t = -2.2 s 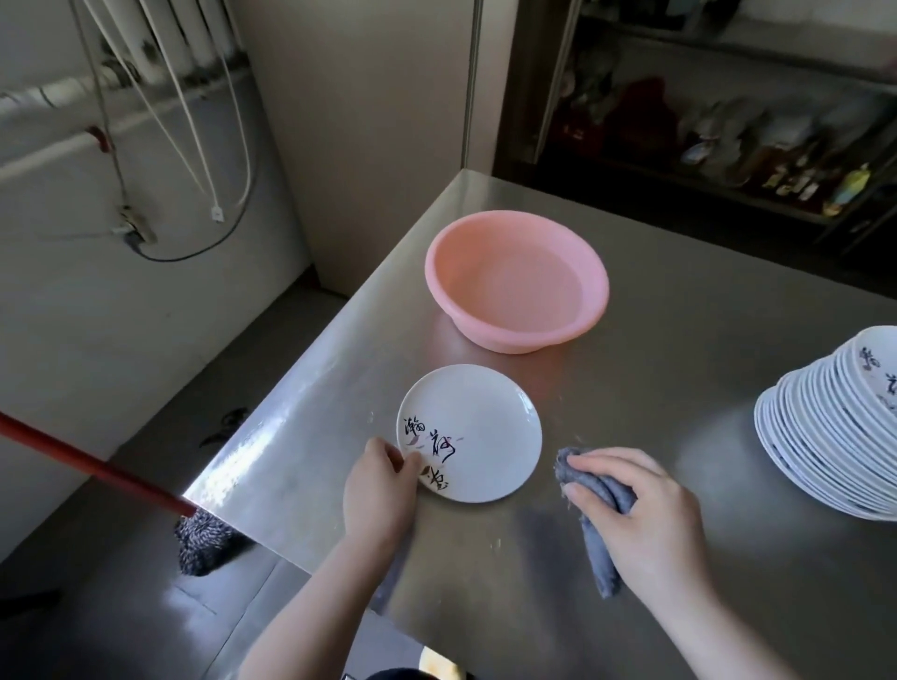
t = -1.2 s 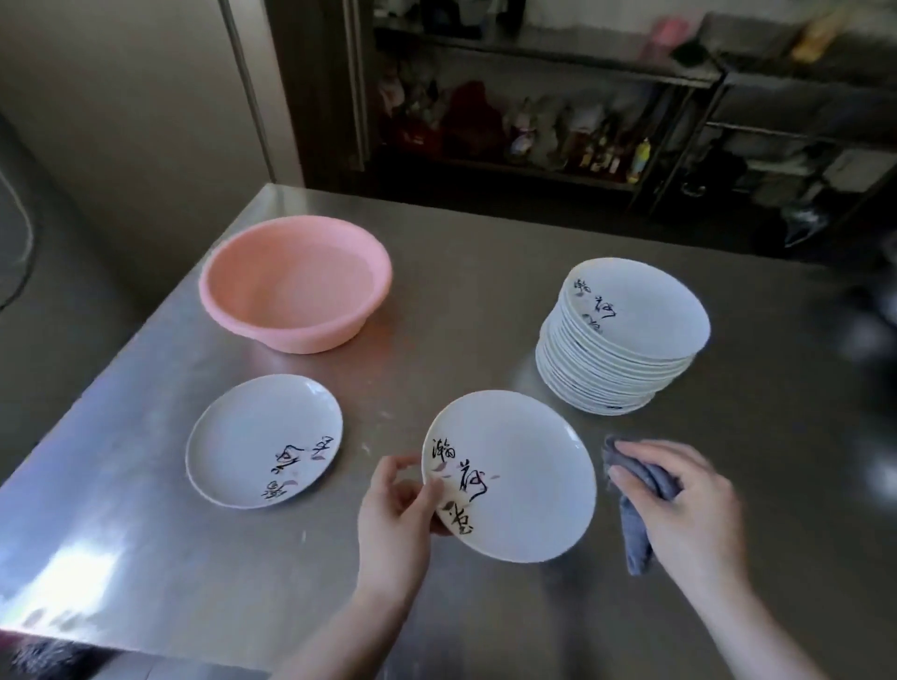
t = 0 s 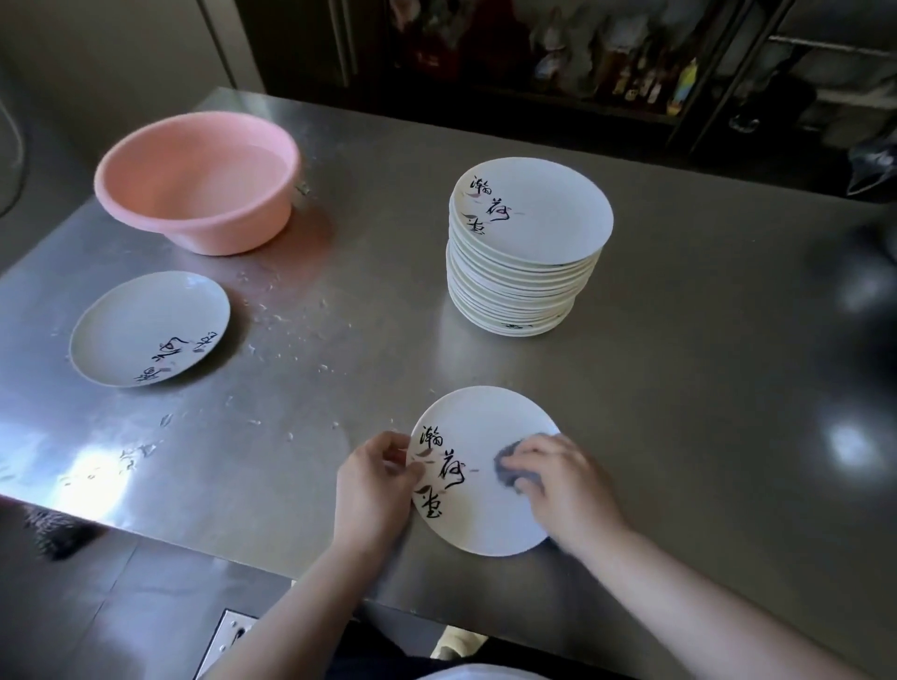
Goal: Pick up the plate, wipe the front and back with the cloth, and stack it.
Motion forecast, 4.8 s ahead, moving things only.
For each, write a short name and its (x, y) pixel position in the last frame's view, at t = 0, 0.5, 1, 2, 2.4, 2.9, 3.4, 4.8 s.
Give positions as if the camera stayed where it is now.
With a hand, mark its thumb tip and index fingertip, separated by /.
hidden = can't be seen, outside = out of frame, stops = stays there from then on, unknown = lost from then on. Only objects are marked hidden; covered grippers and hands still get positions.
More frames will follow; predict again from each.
white plate with calligraphy: (486, 470) (491, 470) (483, 468) (475, 471) (481, 477) (473, 459) (474, 434) (467, 421)
gray cloth: (512, 468) (482, 487) (463, 407) (465, 412) (496, 414) (502, 406) (510, 405) (564, 490)
left hand: (416, 471)/(423, 453) (414, 467)/(418, 453) (436, 397)/(434, 397) (440, 407)/(423, 410) (409, 453)/(397, 461) (404, 435)/(399, 435) (410, 398)/(399, 409) (455, 489)/(464, 477)
right hand: (523, 481)/(497, 471) (492, 497)/(463, 492) (467, 419)/(453, 402) (471, 424)/(457, 410) (507, 431)/(485, 420) (515, 422)/(497, 417) (524, 414)/(510, 409) (558, 459)/(558, 432)

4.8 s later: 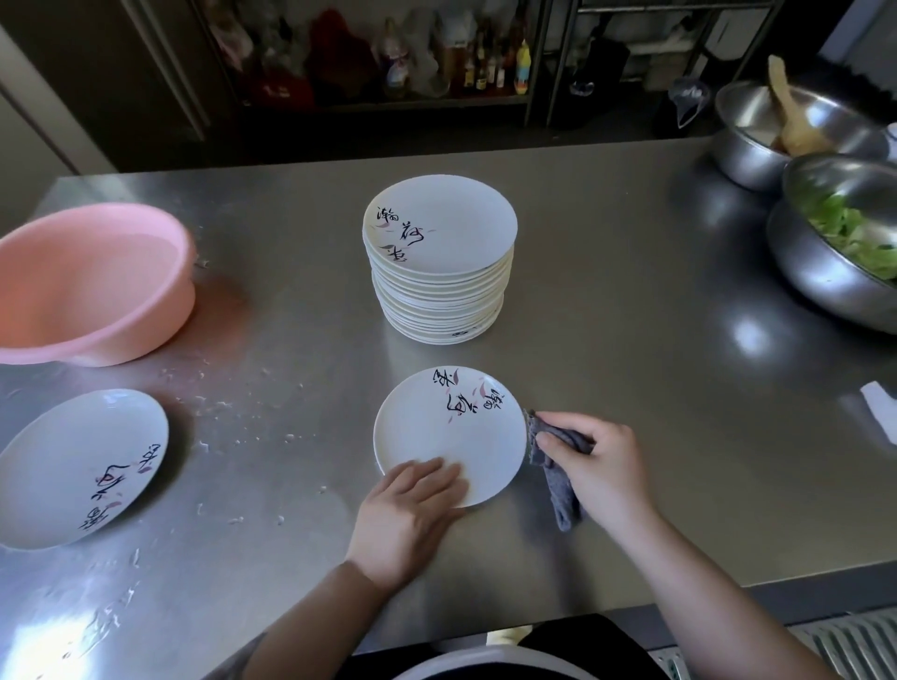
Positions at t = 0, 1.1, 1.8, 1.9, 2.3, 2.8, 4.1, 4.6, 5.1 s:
white plate with calligraphy: (450, 436) (422, 292) (368, 229) (376, 226) (382, 227) (362, 211) (351, 162) (432, 284) (437, 275)
gray cloth: (556, 465) (429, 173) (314, 76) (395, 46) (483, 119) (322, 224) (446, 163) (381, 146) (424, 137)
left hand: (462, 503)/(465, 488) (295, 258)/(341, 257) (240, 129)/(304, 148) (243, 130)/(310, 157) (222, 157)/(284, 165) (229, 200)/(302, 210) (188, 149)/(187, 129) (309, 194)/(364, 201) (310, 197)/(370, 200)
right hand: (542, 440)/(534, 416) (433, 212)/(394, 168) (294, 53)/(234, 5) (361, 14)/outside (444, 79)/(407, 37) (336, 257)/(289, 249) (452, 186)/(423, 150) (375, 148)/(335, 146) (418, 152)/(386, 116)

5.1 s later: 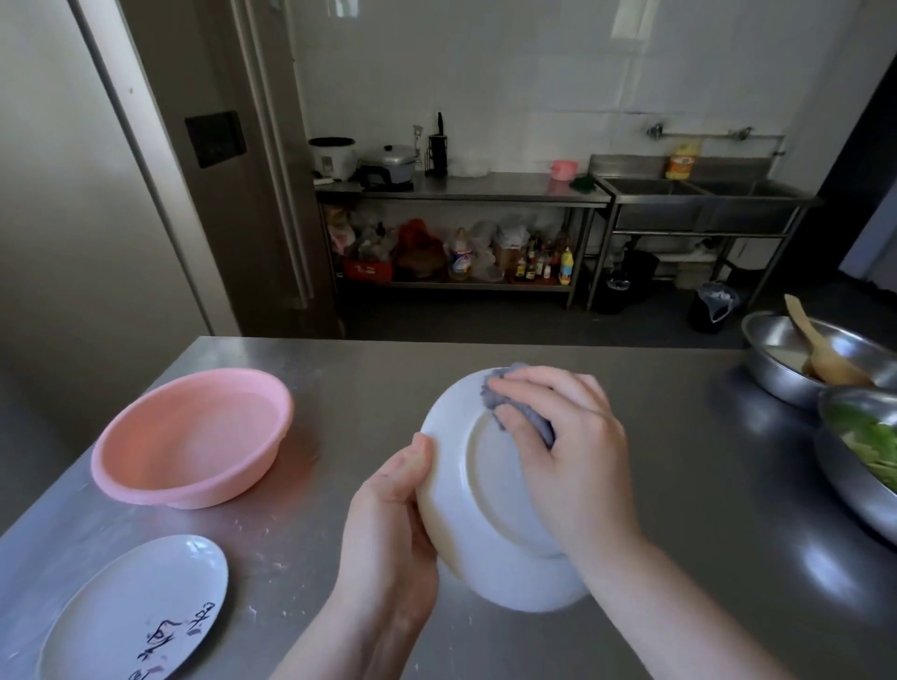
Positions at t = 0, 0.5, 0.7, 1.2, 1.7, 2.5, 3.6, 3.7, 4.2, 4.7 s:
white plate with calligraphy: (507, 489) (478, 436) (472, 436) (511, 380) (503, 415) stops
white plate with calligraphy: (135, 613) (135, 613) (135, 613) (135, 613) (135, 613) (135, 613) (47, 623) (71, 624) outside outside
gray cloth: (513, 401) (494, 471) (552, 435) (613, 505) (653, 526) (569, 586) (272, 679) (285, 674) outside outside
left hand: (427, 433)/(467, 436) (375, 410)/(409, 417) (380, 410)/(411, 410) (489, 376)/(488, 383) (519, 447)/(516, 447) (407, 564)/(406, 538) (77, 638)/(85, 634) (109, 655)/(114, 645) outside/(373, 659) outside
right hand: (507, 408)/(489, 387) (505, 499)/(481, 480) (546, 436)/(535, 414) (598, 474)/(591, 451) (637, 498)/(632, 474) (545, 568)/(535, 547) (272, 658)/(239, 638) (286, 654)/(253, 633) (521, 668)/(504, 640) outside/(548, 660)

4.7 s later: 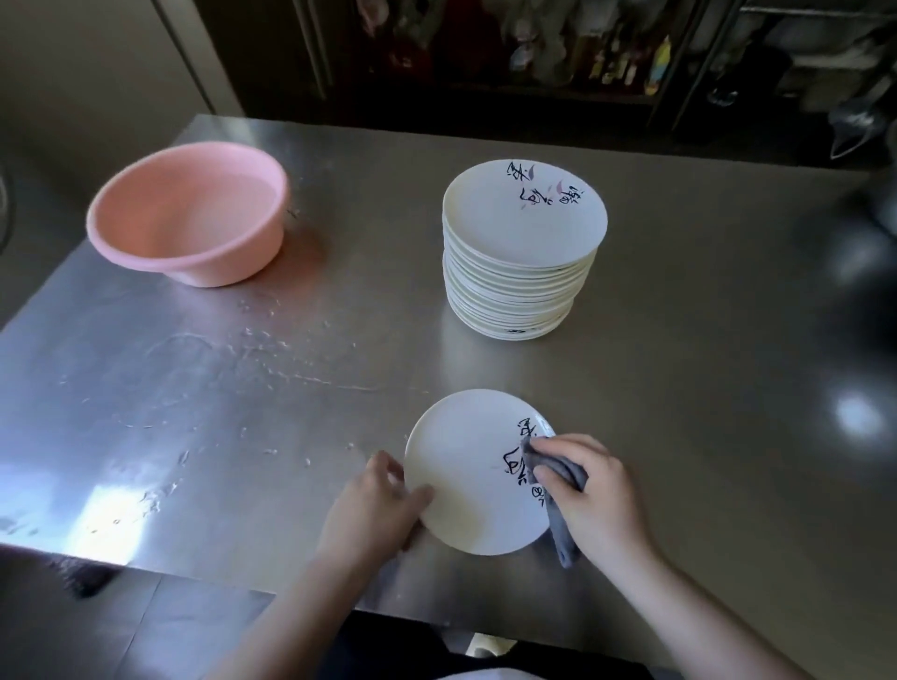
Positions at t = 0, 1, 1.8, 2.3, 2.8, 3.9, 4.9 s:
white plate with calligraphy: (481, 471) (464, 466) (461, 460) (481, 472) (494, 476) (496, 478) (481, 453)
gray cloth: (554, 491) (439, 419) (483, 414) (485, 421) (483, 421) (477, 420) (588, 517)
left hand: (426, 489)/(403, 479) (400, 474)/(394, 470) (442, 406)/(435, 406) (460, 415)/(443, 416) (466, 418)/(446, 418) (454, 413)/(443, 414) (454, 489)/(461, 473)
right hand: (541, 473)/(526, 445) (448, 439)/(433, 436) (490, 434)/(473, 419) (491, 435)/(473, 429) (489, 436)/(473, 426) (482, 435)/(464, 426) (576, 490)/(562, 462)

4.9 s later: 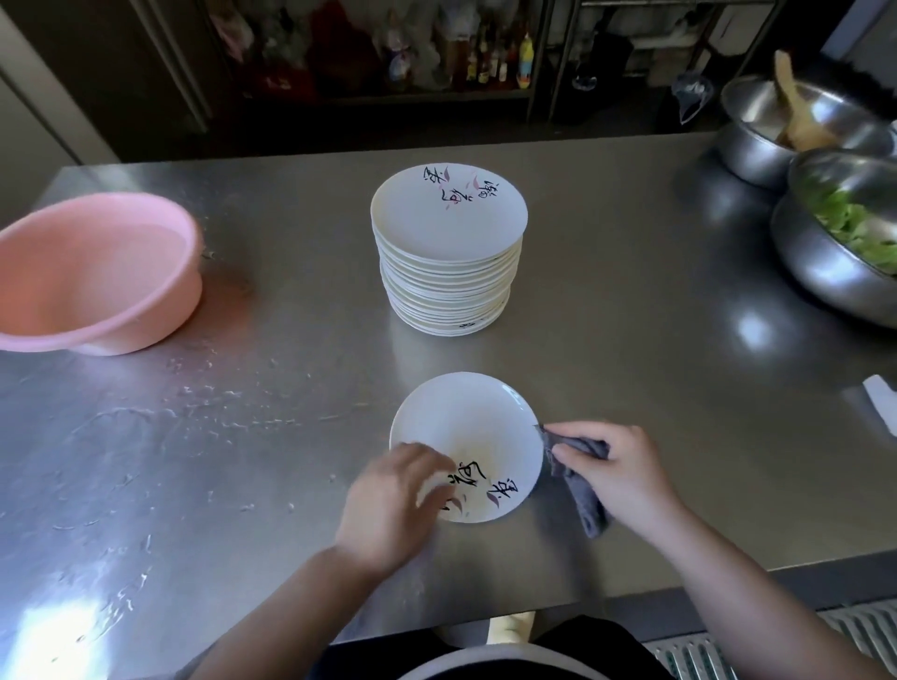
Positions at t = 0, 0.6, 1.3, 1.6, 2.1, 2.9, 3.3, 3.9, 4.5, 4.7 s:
white plate with calligraphy: (465, 446) (460, 424) (466, 340) (430, 346) (398, 362) (331, 305) (349, 291) (390, 299) (414, 340) (402, 347)
gray cloth: (576, 474) (595, 464) (420, 326) (520, 272) (424, 261) (380, 333) (381, 332) (362, 353) (424, 257) (417, 273)
left hand: (449, 487)/(451, 470) (467, 469)/(470, 462) (356, 328)/(408, 315) (339, 316)/(365, 333) (318, 327)/(360, 333) (236, 317)/(250, 308) (250, 308)/(280, 306) (279, 309)/(342, 311) (338, 312)/(374, 317) (335, 310)/(371, 315)
right hand: (559, 454)/(542, 432) (577, 440)/(563, 415) (438, 360)/(399, 345) (500, 251)/(479, 216) (400, 242)/(363, 222) (387, 356)/(355, 335) (391, 354)/(358, 345) (385, 369)/(349, 367) (399, 248)/(372, 228) (388, 254)/(359, 236)

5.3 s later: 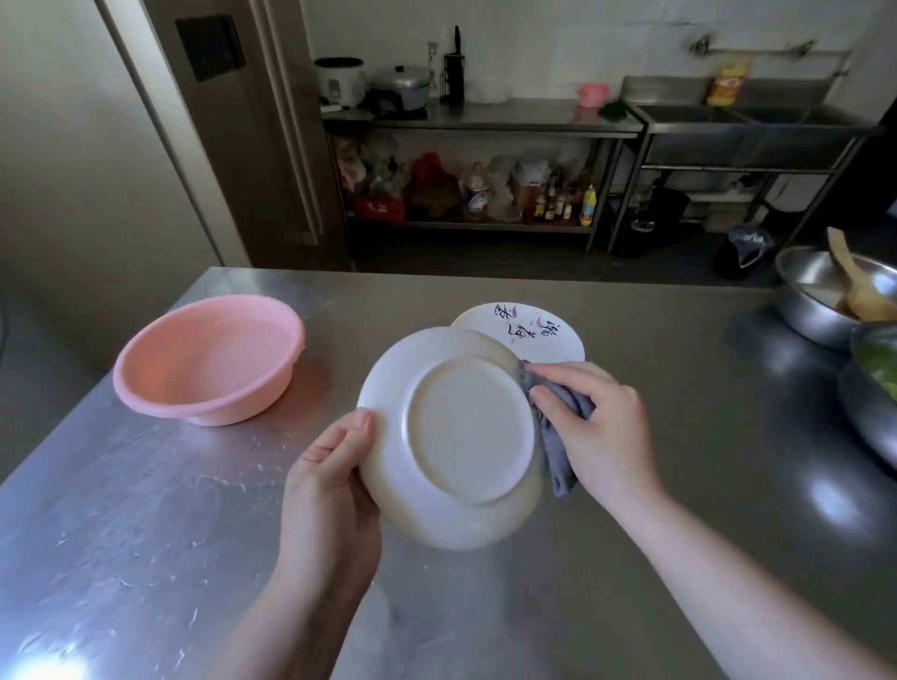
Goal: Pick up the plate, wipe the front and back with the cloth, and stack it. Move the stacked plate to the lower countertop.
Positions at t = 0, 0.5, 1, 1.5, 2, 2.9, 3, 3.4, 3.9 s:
white plate with calligraphy: (451, 437) (468, 413) (479, 305) (520, 333) (519, 340) stops
gray cloth: (558, 421) (442, 461) (606, 465) (658, 480) (642, 482) (661, 546) (675, 557) (658, 576) (657, 562)
stack of white plates: (530, 348) (530, 348) (530, 348) (530, 348) (530, 348) (530, 348) (530, 348) (530, 348) (546, 356)
left hand: (379, 414)/(396, 423) (384, 407)/(443, 424) (442, 292)/(454, 299) (504, 359)/(521, 353) (513, 389)/(527, 379) (525, 414)/(523, 378) (523, 425)/(523, 378) (522, 419)/(525, 376) (473, 349)/(455, 323)
right hand: (536, 391)/(523, 367) (440, 483)/(418, 468) (587, 445)/(582, 418) (634, 458)/(634, 431) (624, 465)/(621, 438) (636, 517)/(633, 496) (653, 534)/(653, 514) (640, 547)/(637, 526) (563, 337)/(581, 335)

